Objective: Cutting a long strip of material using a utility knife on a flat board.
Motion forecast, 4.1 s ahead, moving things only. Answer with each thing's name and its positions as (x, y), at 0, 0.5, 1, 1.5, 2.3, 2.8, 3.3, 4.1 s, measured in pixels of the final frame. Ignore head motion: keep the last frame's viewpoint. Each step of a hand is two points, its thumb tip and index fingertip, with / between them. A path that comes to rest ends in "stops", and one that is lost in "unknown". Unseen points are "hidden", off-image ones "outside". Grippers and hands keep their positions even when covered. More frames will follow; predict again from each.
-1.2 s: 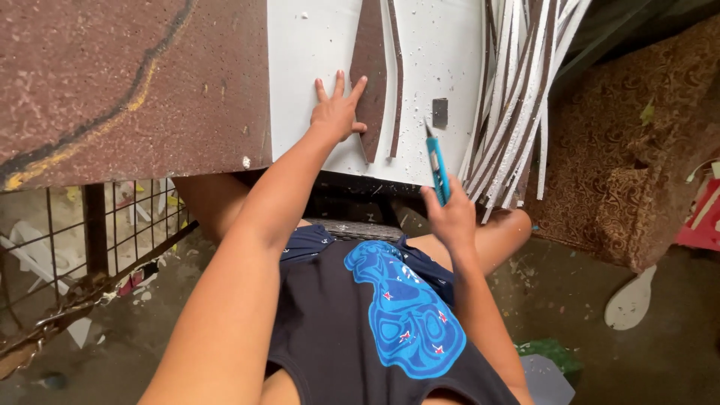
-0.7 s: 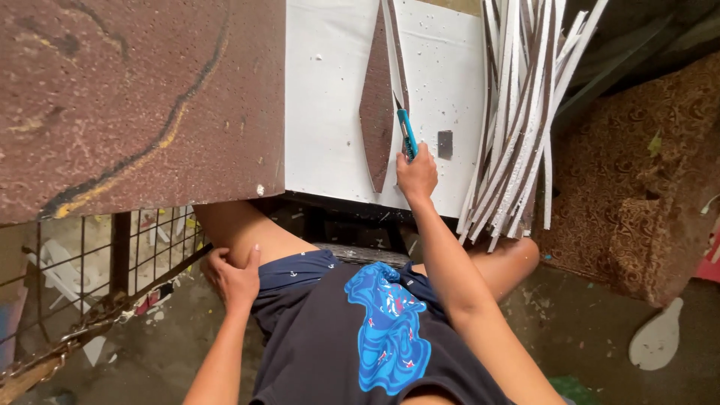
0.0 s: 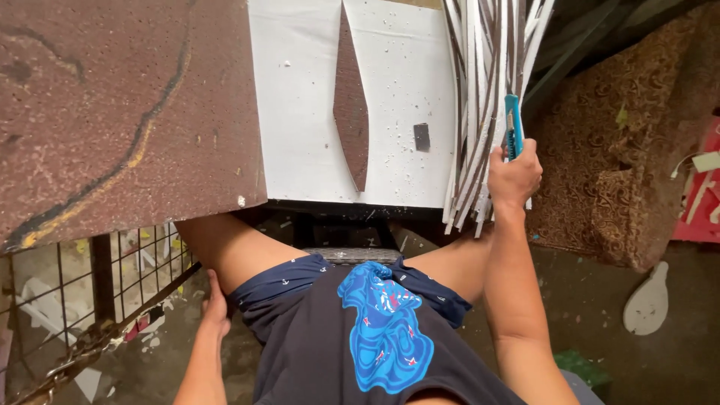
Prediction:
blue utility knife: (513, 124) (512, 129) (471, 112) (445, 121) (412, 133) (404, 145) (381, 101) (362, 48)
left hand: (215, 257)/(214, 291) (209, 259)/(218, 286) (211, 258)/(214, 289) (204, 238)/(216, 262) (345, 171)/(331, 155) (361, 177)/(338, 150) (359, 127)/(350, 99) (355, 125)/(351, 95)
right hand: (500, 151)/(513, 154) (494, 149)/(515, 153) (454, 127)/(449, 136) (610, 294)/(605, 290) (402, 145)/(393, 157) (397, 159)/(389, 166) (380, 126)/(387, 102) (361, 74)/(369, 47)

